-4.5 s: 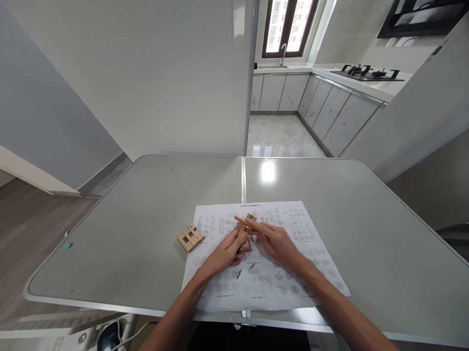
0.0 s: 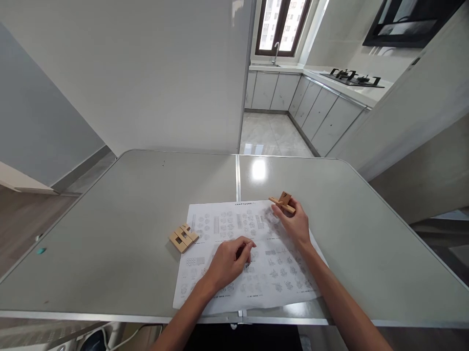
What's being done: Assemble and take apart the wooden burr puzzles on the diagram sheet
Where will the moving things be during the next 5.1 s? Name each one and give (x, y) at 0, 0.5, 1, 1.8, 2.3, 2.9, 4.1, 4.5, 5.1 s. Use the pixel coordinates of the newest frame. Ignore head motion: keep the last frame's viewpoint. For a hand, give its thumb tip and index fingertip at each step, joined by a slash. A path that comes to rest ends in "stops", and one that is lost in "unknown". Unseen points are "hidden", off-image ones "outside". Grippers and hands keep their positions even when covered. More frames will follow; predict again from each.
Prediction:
pale notched wooden puzzle bar: (178, 242) (178, 242) (178, 242) (178, 244) (221, 249) (236, 253) (227, 252) (227, 251) (228, 257)
pale notched wooden puzzle bar: (184, 238) (184, 238) (184, 238) (183, 239) (227, 246) (244, 250) (240, 252) (240, 252) hidden
pale notched wooden puzzle bar: (190, 234) (190, 234) (190, 234) (189, 234) (234, 242) (252, 249) (256, 247) (243, 245) (230, 250)
left hand: (253, 245)/(256, 253) (253, 247)/(257, 255) (215, 262)/(218, 261) (194, 240)/(180, 224) (234, 256)/(226, 231) (242, 265)/(237, 237) (232, 265)/(225, 237) (233, 264)/(224, 236) (234, 269)/(227, 241)
right hand: (274, 206)/(285, 199) (281, 204)/(288, 203) (299, 222)/(309, 208) (290, 270)/(287, 262) (292, 268)/(287, 263) (291, 268)/(285, 262) (263, 251)/(261, 254) (247, 251)/(243, 249) (234, 254)/(235, 250)

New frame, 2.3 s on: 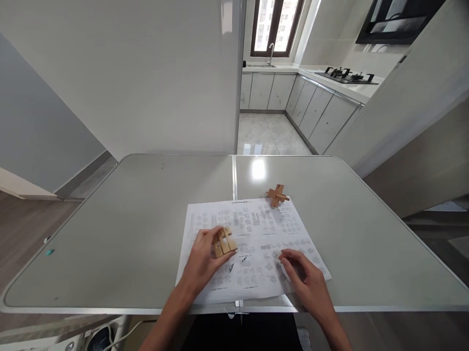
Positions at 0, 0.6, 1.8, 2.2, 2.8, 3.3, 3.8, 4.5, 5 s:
pale notched wooden puzzle bar: (218, 246) (232, 249) (224, 248) (224, 247) (225, 253) (225, 252) (227, 257) (224, 254) (223, 251)
pale notched wooden puzzle bar: (224, 243) (240, 246) (235, 248) (235, 248) hidden hidden hidden hidden (238, 249)
pale notched wooden puzzle bar: (230, 239) (247, 245) (250, 242) (237, 241) (226, 246) (224, 244) (226, 248) (223, 246) (223, 243)
left hand: (230, 251)/(223, 229) (238, 260)/(233, 234) (229, 260)/(221, 235) (229, 259)/(221, 234) (230, 263)/(224, 238) (229, 264)/(222, 238) (231, 271)/(226, 242) (228, 267)/(221, 243) (227, 261)/(219, 239)
right hand: (284, 261)/(281, 257) (284, 261)/(279, 256) (256, 244)/(254, 248) (241, 245)/(238, 245) (229, 249)/(230, 245) (234, 247)/(226, 235) (235, 251)/(228, 240) (239, 249)/(236, 240) (237, 256)/(237, 251)

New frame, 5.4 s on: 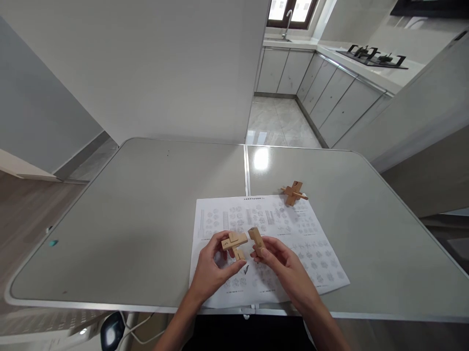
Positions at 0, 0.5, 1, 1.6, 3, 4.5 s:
pale notched wooden puzzle bar: (237, 249) (239, 252) (241, 253) (244, 256) (247, 263) (307, 221)
pale notched wooden puzzle bar: (256, 240) (247, 247) (248, 246) (246, 254) (248, 266) (306, 222)
pale notched wooden puzzle bar: (234, 241) (236, 244) (237, 245) (241, 249) (242, 261) (309, 220)
left hand: (242, 259)/(232, 236) (244, 265)/(235, 239) (246, 265)/(236, 238) (251, 273)/(242, 244) (250, 281)/(247, 247) (243, 260)/(244, 248)
right hand: (262, 248)/(256, 241) (251, 255)/(252, 247) (252, 256)/(246, 237) (253, 251)/(248, 239) (255, 254)/(255, 267) (317, 223)/(317, 228)

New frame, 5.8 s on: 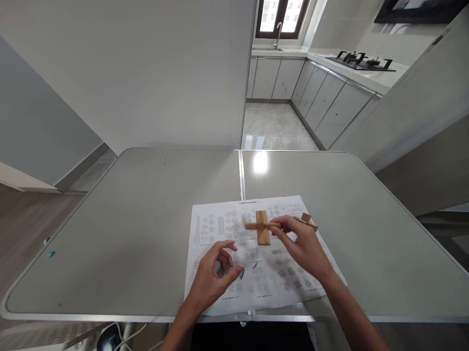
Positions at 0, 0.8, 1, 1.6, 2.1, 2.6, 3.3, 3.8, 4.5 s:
flat brown notched puzzle plank: (262, 229) (241, 268) (240, 270) (242, 272) (242, 273) (240, 267) (238, 265) (234, 261) (235, 267)
flat brown slotted puzzle plank: (264, 225) (240, 263) (239, 264) (242, 272) (242, 270) (241, 270) (236, 271) stops
flat brown notched puzzle plank: (262, 226) (238, 262) (237, 263) (241, 269) (241, 269) (243, 273) (251, 260) (259, 249) (255, 248)
left hand: (240, 267)/(236, 246) (245, 290)/(239, 244) (244, 292)/(237, 244) (246, 298)/(241, 247) (246, 299)/(242, 248) (245, 291)/(236, 243) (242, 287)/(232, 244) (239, 283)/(227, 240) (239, 293)/(231, 243)
right hand: (272, 226)/(269, 226) (251, 261)/(246, 261) (250, 261)/(245, 262) (254, 271)/(249, 273) (255, 273)/(249, 274) (253, 279)/(251, 256) (255, 268)/(254, 248) (256, 260)/(263, 236) (248, 272)/(242, 272)

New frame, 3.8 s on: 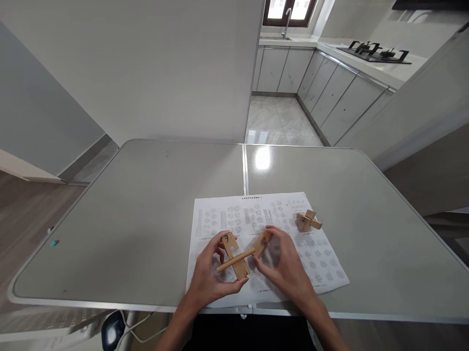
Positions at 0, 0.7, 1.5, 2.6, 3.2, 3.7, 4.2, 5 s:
flat brown notched puzzle plank: (235, 255) (236, 261) (232, 255) (246, 261) (250, 266) (263, 283) (268, 298) (265, 300)
flat brown slotted puzzle plank: (236, 259) (236, 263) (235, 275) (265, 267) (273, 272) (297, 301) (300, 314) (296, 318)
left hand: (241, 277)/(229, 234) (240, 286)/(233, 238) (240, 284)/(231, 234) (240, 262)/(242, 254) (242, 266)/(247, 259) (247, 279)/(252, 271) (246, 290)/(253, 285) (246, 294)/(252, 287)
right hand: (258, 255)/(265, 231) (250, 267)/(243, 266) (249, 275)/(243, 280) (267, 262)/(260, 256) (274, 269)/(264, 267) (292, 280)/(281, 284) (291, 292)/(274, 300) (297, 305)/(285, 304)

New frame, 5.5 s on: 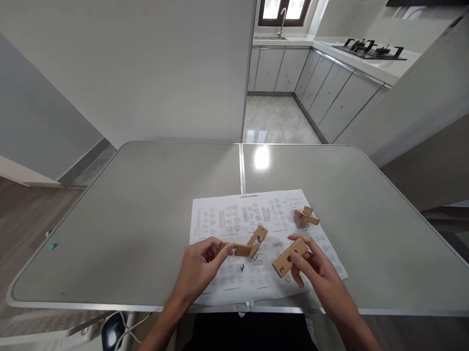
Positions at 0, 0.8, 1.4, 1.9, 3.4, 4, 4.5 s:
flat brown notched puzzle plank: (239, 250) (243, 235) (246, 233) (256, 232) (200, 203) stops
flat brown slotted puzzle plank: (290, 256) (273, 249) (264, 246) (268, 241) (211, 211) stops
flat brown notched puzzle plank: (256, 241) (256, 241) (255, 239) (261, 236) (205, 207) stops
left hand: (231, 245)/(226, 256) (255, 222)/(236, 231) (253, 224)/(245, 222) (274, 249)/(266, 225) (208, 216)/(198, 199) (201, 232)/(193, 211) (194, 252)/(188, 233)
right hand: (292, 250)/(288, 240) (275, 244)/(275, 235) (270, 240)/(266, 231) (279, 240)/(273, 229) (279, 242)/(271, 235) (298, 234)/(298, 221) (292, 223)/(294, 215)

